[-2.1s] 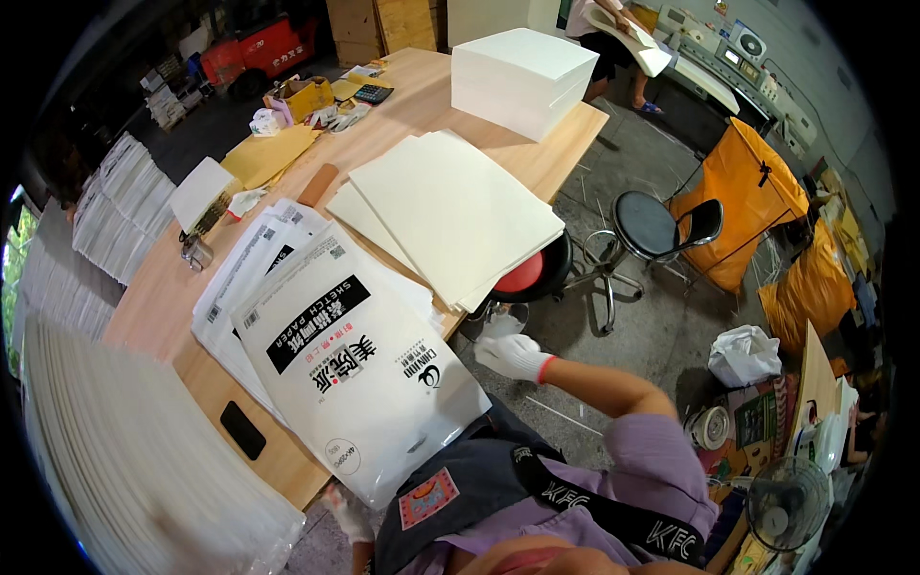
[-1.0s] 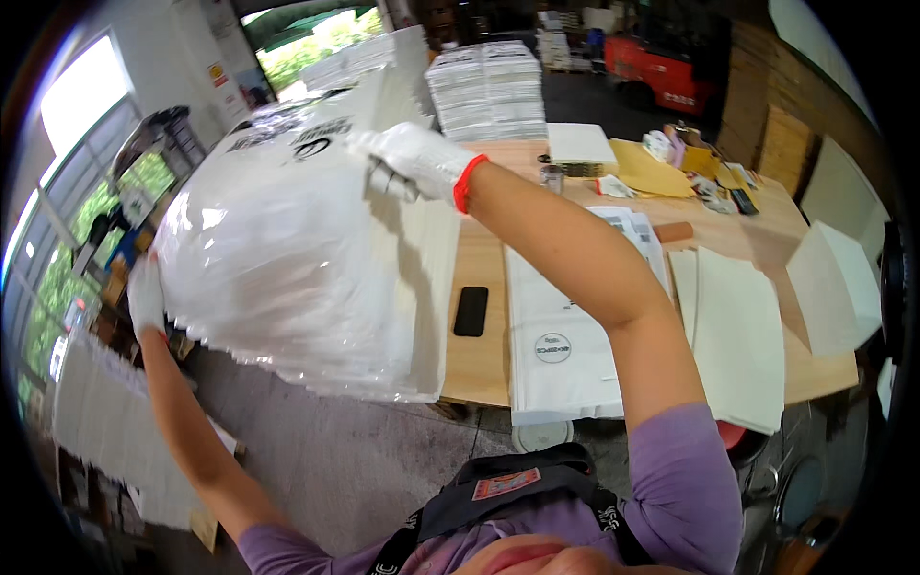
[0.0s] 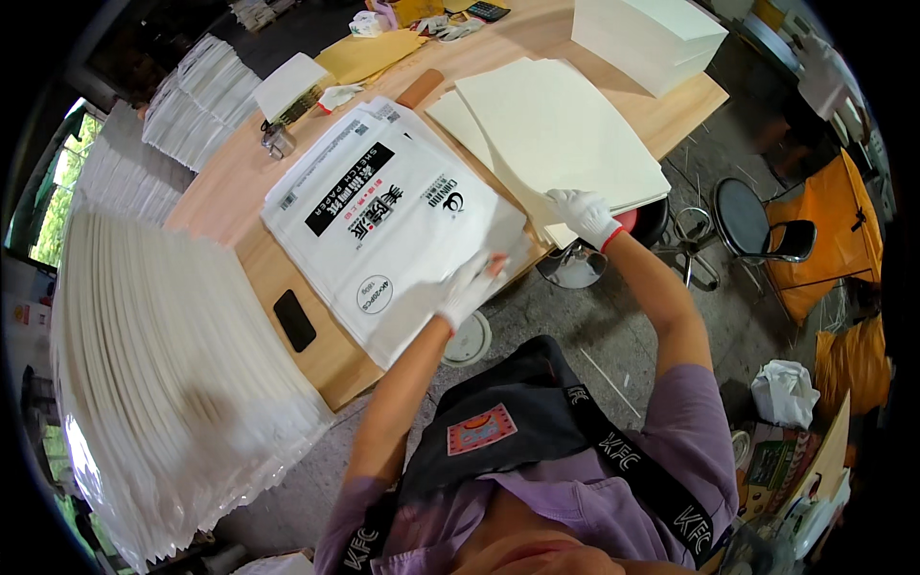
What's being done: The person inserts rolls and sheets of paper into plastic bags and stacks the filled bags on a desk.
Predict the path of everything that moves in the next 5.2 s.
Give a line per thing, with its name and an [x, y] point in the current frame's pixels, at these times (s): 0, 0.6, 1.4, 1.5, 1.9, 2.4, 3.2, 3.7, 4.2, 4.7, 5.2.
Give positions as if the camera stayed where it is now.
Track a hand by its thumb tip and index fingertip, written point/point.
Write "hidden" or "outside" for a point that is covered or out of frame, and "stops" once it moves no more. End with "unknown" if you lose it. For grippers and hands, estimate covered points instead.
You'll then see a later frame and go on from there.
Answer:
printed sketch paper plastic bag: [392, 230] [392, 230] [392, 233] [386, 236] [383, 221] [404, 230] [395, 273] [420, 283] [156, 417] [128, 428] hidden
bundle of cream paper sheets: [561, 141] [527, 252] [548, 210] [521, 227] [502, 290] [539, 322] [449, 373] [422, 290] [145, 440] [120, 433] hidden
left hand: [501, 264]/[504, 264] [458, 257]/[464, 261] [447, 276]/[446, 273] [447, 274]/[447, 275] [379, 218]/[382, 219] [520, 263]/[527, 247] [370, 395]/[363, 399] [400, 393]/[401, 387] unknown
right hand: [560, 207]/[558, 196] [602, 246]/[594, 238] [586, 252]/[590, 243] [577, 269]/[582, 260] [560, 312]/[564, 309] [490, 279]/[491, 270] [556, 320]/[563, 318] [537, 303]/[535, 300] [313, 281]/[271, 263] [84, 344]/[116, 358] [536, 260]/[539, 238]

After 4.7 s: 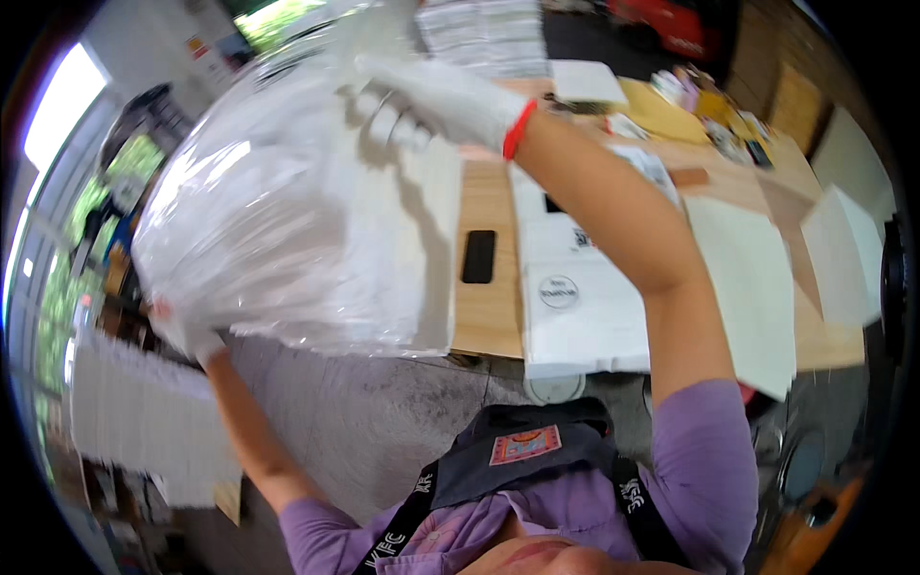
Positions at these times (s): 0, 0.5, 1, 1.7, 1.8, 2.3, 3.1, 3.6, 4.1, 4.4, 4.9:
printed sketch paper plastic bag: [578, 273] [578, 273] [578, 273] [578, 273] [578, 273] [583, 258] [579, 244] [644, 260] [605, 283] [594, 320] [577, 298]
bundle of cream paper sheets: [747, 287] [747, 287] [760, 301] [720, 368] [717, 372] [717, 338] [682, 355] [675, 412] [606, 401] [601, 332] [588, 296]
left hand: [173, 299]/[167, 296] [536, 404]/[542, 401] [693, 317]/[693, 328] [692, 440]/[705, 385] [685, 433]/[698, 388] [612, 313]/[611, 313] [622, 265]/[626, 265] [704, 343]/[712, 335] [581, 377]/[589, 368] [482, 392]/[483, 382] [526, 316]/[530, 299]
right hand: [363, 85]/[374, 130] [681, 371]/[695, 357] [726, 366]/[727, 360] [724, 378]/[719, 374] [721, 381]/[716, 381] [724, 392]/[730, 388] [695, 414]/[702, 414] [660, 351]/[664, 341] [674, 389]/[682, 379] [658, 453]/[662, 453] [621, 383]/[615, 372]

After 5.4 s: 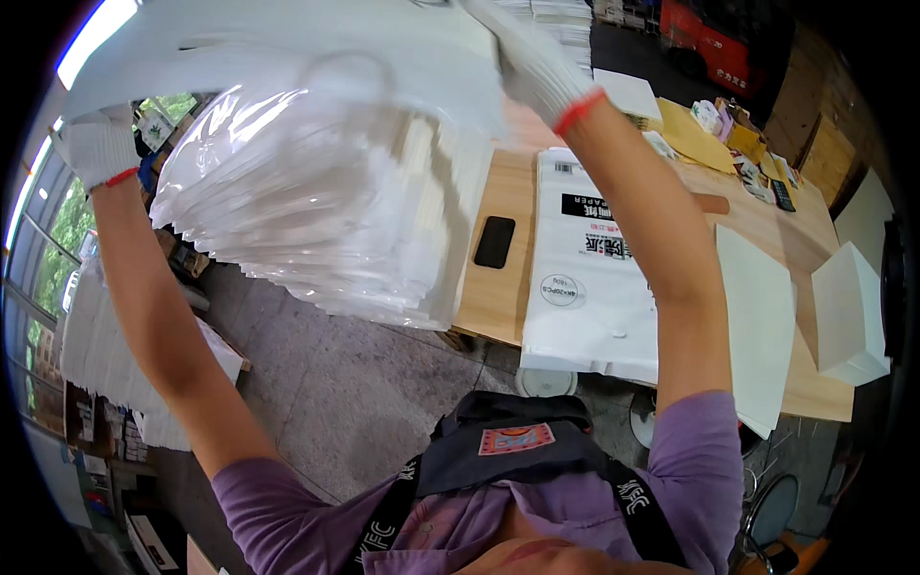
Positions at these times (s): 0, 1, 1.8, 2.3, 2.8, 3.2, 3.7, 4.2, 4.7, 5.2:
printed sketch paper plastic bag: [592, 266] [592, 266] [592, 266] [592, 266] [595, 262] [602, 258] [601, 255] [602, 261] [606, 256] [654, 281]
bundle of cream paper sheets: [758, 328] [762, 329] [737, 393] [749, 385] [733, 360] [702, 386] [680, 370] [716, 374] [686, 370] [673, 410]
left hand: [93, 95]/[98, 77] [585, 377]/[588, 377] [647, 339]/[648, 344] [664, 454]/[684, 415] [605, 318]/[602, 315] [616, 282]/[618, 283] [615, 293]/[616, 287] [626, 323]/[630, 322] [619, 243]/[622, 238] [686, 378]/[695, 374]
right hand: [468, 9]/[455, 27] [692, 392]/[704, 381] [713, 421]/[724, 410] [709, 406]/[704, 408] [681, 424]/[687, 416] [681, 452]/[685, 451] [657, 430]/[663, 432] [697, 452]/[702, 446] [672, 439]/[675, 436] [648, 372]/[657, 362]

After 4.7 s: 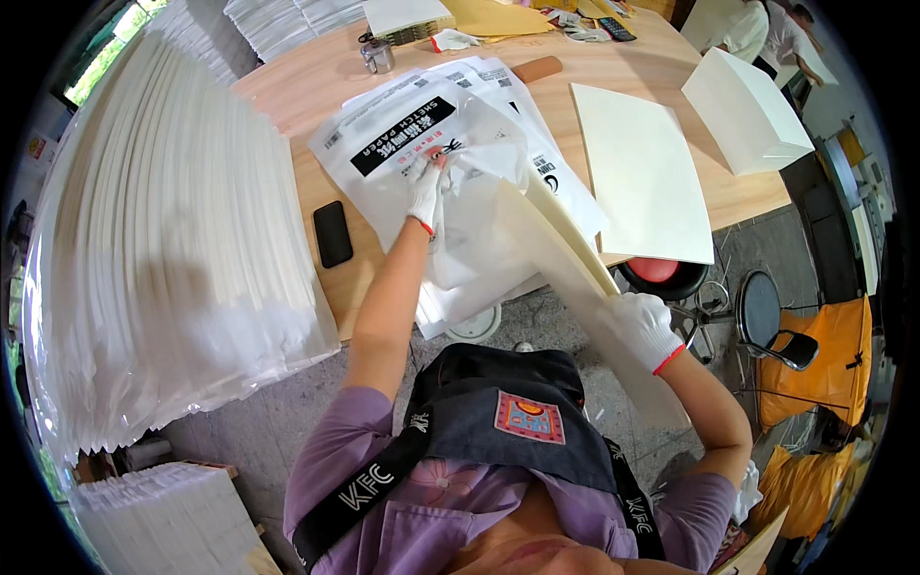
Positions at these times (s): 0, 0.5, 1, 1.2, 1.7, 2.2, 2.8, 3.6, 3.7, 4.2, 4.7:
printed sketch paper plastic bag: [438, 180] [484, 195] [461, 196] [458, 214] [476, 250] [249, 239] [91, 288] hidden hidden hidden hidden
bundle of cream paper sheets: [578, 280] [584, 344] [507, 312] [485, 346] [472, 257] [260, 228] [89, 281] hidden hidden hidden hidden
bundle of cream paper sheets: [643, 172] [643, 172] [643, 172] [643, 172] [643, 172] [643, 172] [643, 172] [647, 170] [654, 176] [643, 249] [639, 255]
left hand: [444, 160]/[444, 153] [588, 272]/[596, 261] [435, 309]/[436, 296] [379, 334]/[376, 337] [404, 360]/[405, 351] [110, 378]/[87, 332] [101, 438]/[101, 430] [580, 215]/[575, 222] [581, 188]/[585, 210] [560, 228]/[564, 227] [638, 314]/[628, 252]
right hand: [613, 324]/[615, 319] [545, 276]/[549, 260] [589, 255]/[591, 246] [585, 312]/[589, 312] [582, 306]/[577, 299] [449, 215]/[428, 204] [123, 151]/[147, 187] [676, 228]/[665, 229] [687, 237]/[677, 236] [681, 289]/[682, 278] [657, 251]/[642, 254]

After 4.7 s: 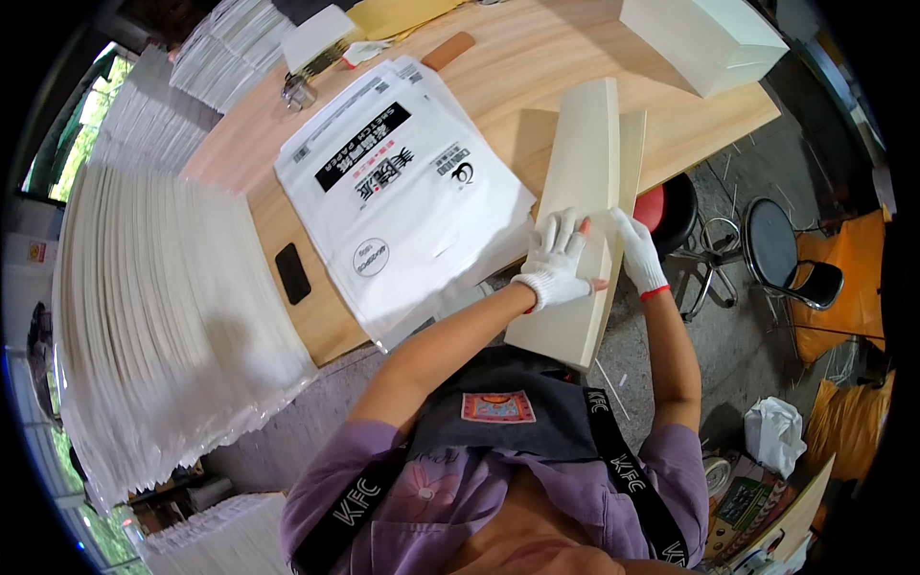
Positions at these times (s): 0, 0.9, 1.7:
printed sketch paper plastic bag: [405, 198] [369, 196] [362, 190]
bundle of cream paper sheets: [582, 223] [476, 239] [454, 288]
left hand: [602, 286]/[580, 219] [424, 218]/[426, 214] [450, 246]/[451, 243]
right hand: [613, 210]/[601, 216] [560, 297]/[567, 287] [452, 273]/[453, 258]

